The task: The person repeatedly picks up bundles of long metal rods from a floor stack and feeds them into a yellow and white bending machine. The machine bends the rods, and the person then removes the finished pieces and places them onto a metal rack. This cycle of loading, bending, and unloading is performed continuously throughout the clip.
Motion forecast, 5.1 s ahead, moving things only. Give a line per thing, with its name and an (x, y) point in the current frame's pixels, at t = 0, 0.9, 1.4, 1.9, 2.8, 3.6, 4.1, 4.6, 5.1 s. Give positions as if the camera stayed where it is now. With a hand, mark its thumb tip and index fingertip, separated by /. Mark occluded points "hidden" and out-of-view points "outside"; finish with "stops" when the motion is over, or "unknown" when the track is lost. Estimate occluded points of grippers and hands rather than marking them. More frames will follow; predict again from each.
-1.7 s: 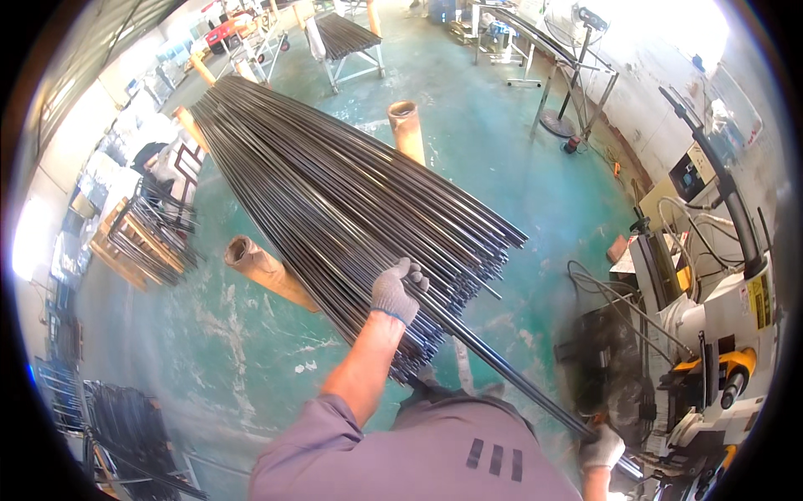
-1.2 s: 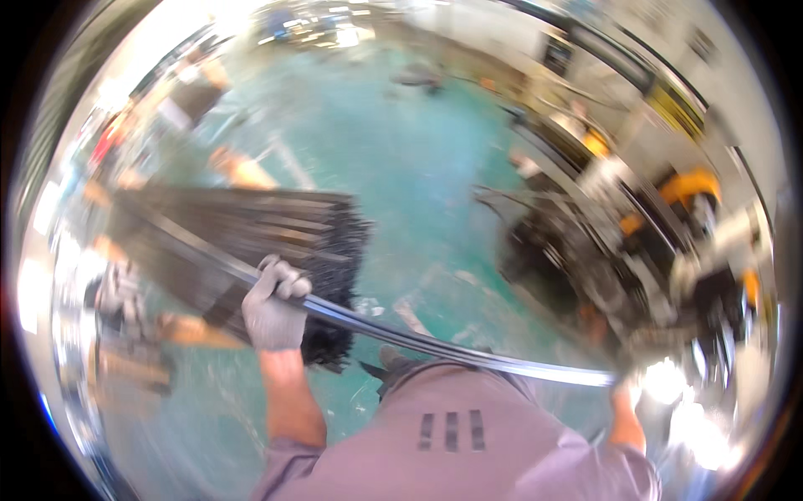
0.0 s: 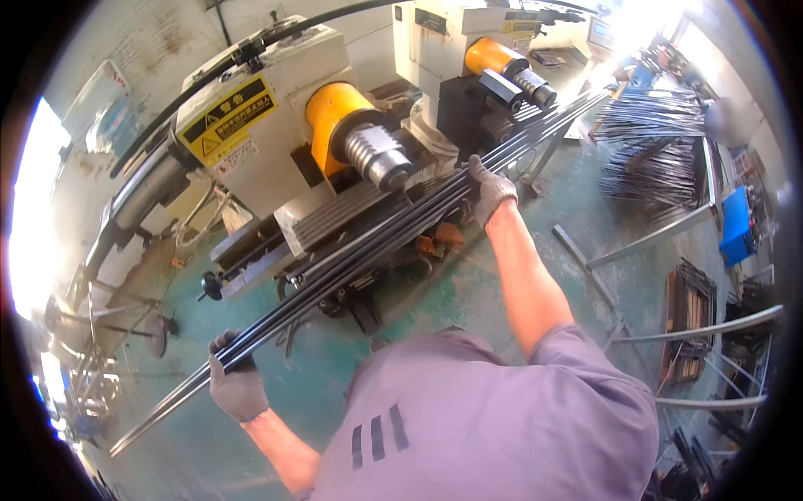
bundle of long dark metal rods: (376, 242) (391, 199) (378, 230) (374, 227) (265, 239) (317, 212) (417, 225) stops
left hand: (211, 357)/(216, 342) (206, 288)/(213, 276) (237, 274)/(246, 263) (224, 291)/(229, 285) (144, 385)/(144, 375) (149, 396)/(154, 387) (284, 336)/(282, 332) (352, 284)/(348, 277) (305, 297)/(304, 292)
right hand: (477, 158)/(473, 164) (478, 123)/(475, 127) (459, 138)/(459, 141) (456, 137)/(458, 141) (515, 195)/(509, 199) (462, 248)/(461, 259) (489, 252)/(492, 261) (487, 244)/(489, 251) (475, 145)/(463, 147)

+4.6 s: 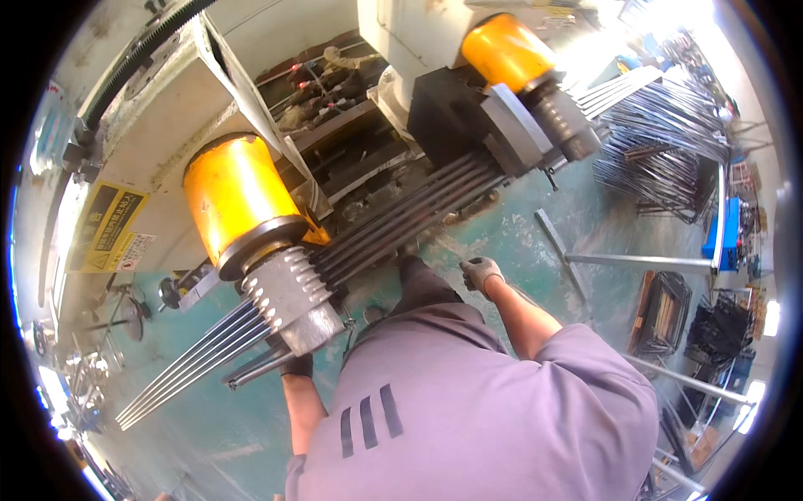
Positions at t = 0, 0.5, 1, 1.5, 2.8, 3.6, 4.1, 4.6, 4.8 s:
bundle of long dark metal rods: (376, 235) (376, 235) (372, 178) (369, 188) (394, 200) (395, 197) (388, 199) (390, 208) (394, 203)
left hand: (305, 322)/(301, 311) (259, 341)/(256, 334) (201, 363)/(188, 363) (102, 383)/(108, 360) unknown
right hand: (461, 262)/(462, 267) (461, 193)/(443, 182) (445, 132)/(437, 135) (439, 135)/(429, 139) (440, 137)/(431, 144) (437, 137)/(430, 147) (429, 140)/(419, 144) (422, 155)/(411, 155) (416, 156)/(408, 156)

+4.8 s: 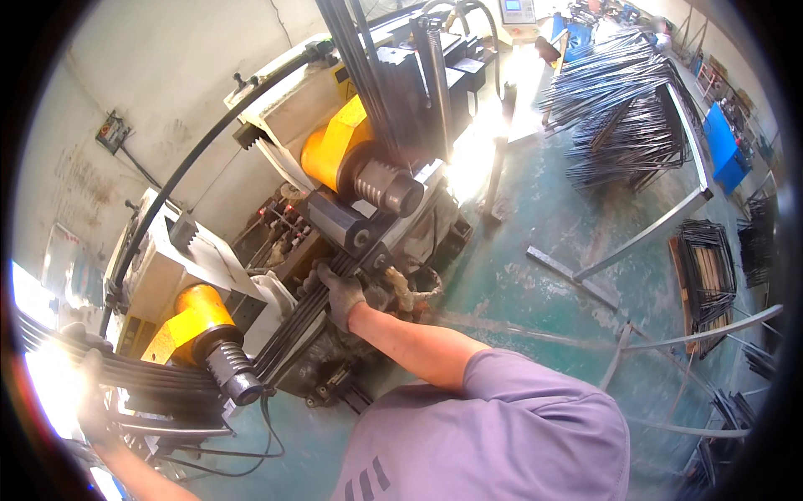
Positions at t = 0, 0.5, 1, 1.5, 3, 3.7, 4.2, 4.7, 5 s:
bundle of long dark metal rods: (314, 304) (315, 302) (304, 317) (383, 492) (732, 422) hidden hidden hidden hidden
left hand: (90, 351)/(76, 322) (89, 369)/(82, 346) (92, 408)/(97, 398) unknown
right hand: (320, 265)/(316, 267) (320, 276)/(317, 278) (332, 276)/(330, 278) (354, 340)/(355, 346) unknown

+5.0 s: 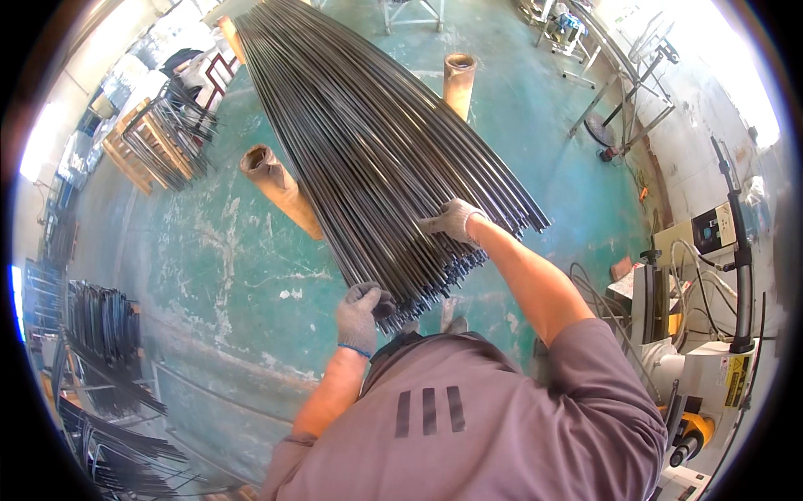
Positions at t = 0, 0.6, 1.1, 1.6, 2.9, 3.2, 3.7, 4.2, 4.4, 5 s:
bundle of long dark metal rods: hidden hidden hidden hidden (560, 387) (615, 412) (652, 410) (652, 425) stops
left hand: (374, 288)/(377, 284) (401, 267)/(403, 264) (394, 270)/(397, 268) (414, 242)/(418, 242) (588, 264)/(587, 273) (675, 300)/(674, 301) (680, 281)/(680, 286) (681, 261)/(681, 273) (676, 273)/(675, 282) (677, 287)/(674, 286)
right hand: (420, 227)/(440, 221) (435, 206)/(432, 219) (483, 218)/(490, 213) (477, 247)/(493, 243) (557, 475)/(558, 470) (581, 472)/(581, 469) (627, 479)/(626, 477) (628, 484)/(624, 484) (631, 488)/(626, 487) outside/(618, 499)

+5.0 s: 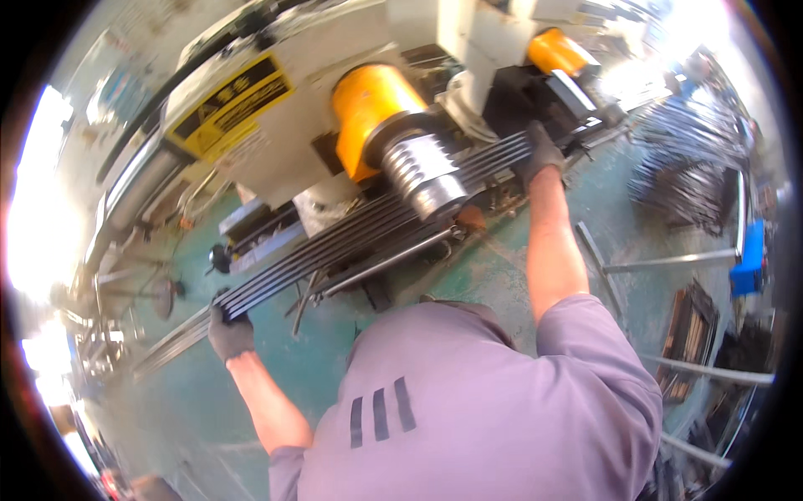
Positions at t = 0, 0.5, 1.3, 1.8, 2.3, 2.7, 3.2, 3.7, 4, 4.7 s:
bundle of long dark metal rods: (408, 205) (391, 216) (386, 221) (416, 215) (456, 208) (456, 208) (456, 208) (483, 147) (494, 142) (499, 145)
left hand: (225, 300)/(227, 292) (253, 287)/(264, 275) (151, 373)/(152, 364) (152, 377)/(156, 367) (216, 360)/(218, 350) (333, 307)/(333, 302) (343, 286)/(339, 276) (256, 288)/(248, 284) (215, 246)/(206, 240) (67, 235)/(73, 220)
right hand: (534, 124)/(525, 130) (493, 142)/(488, 146) (541, 254)/(534, 254) (524, 278)/(522, 285) (502, 240)/(502, 247) (502, 229)/(506, 237) (511, 220)/(508, 223) (509, 108)/(500, 109) (507, 107)/(501, 112) (497, 112)/(488, 116)

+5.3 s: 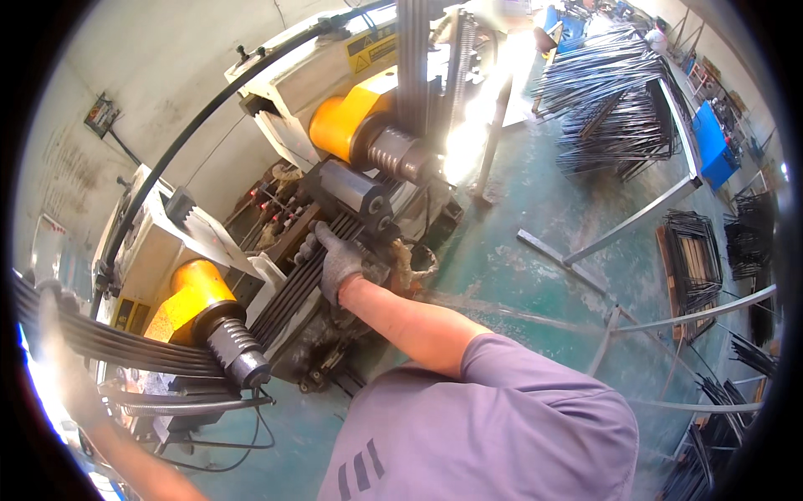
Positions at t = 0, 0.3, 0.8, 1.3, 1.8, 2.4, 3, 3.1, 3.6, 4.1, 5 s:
bundle of long dark metal rods: (307, 277) (306, 275) (305, 278) (303, 280) (310, 278) (306, 287) (309, 281) (311, 283) (387, 370) (492, 497) (707, 421)
left hand: (45, 305)/(48, 290) (53, 286)/(47, 281) (55, 281)/(49, 269) (53, 284)/(39, 262) (57, 297)/(55, 289) (82, 326)/(73, 301) (83, 331)/(81, 311) (87, 333)/(78, 313) outside outside (708, 407)/(708, 404)
right hand: (318, 223)/(313, 231) (319, 223)/(313, 229) (319, 223)/(314, 229) (319, 222)/(314, 230) (322, 226)/(319, 236) (330, 236)/(326, 237) (327, 252)/(327, 245) (328, 251)/(327, 245) (394, 277)/(389, 278) (298, 376)/(309, 388) unknown

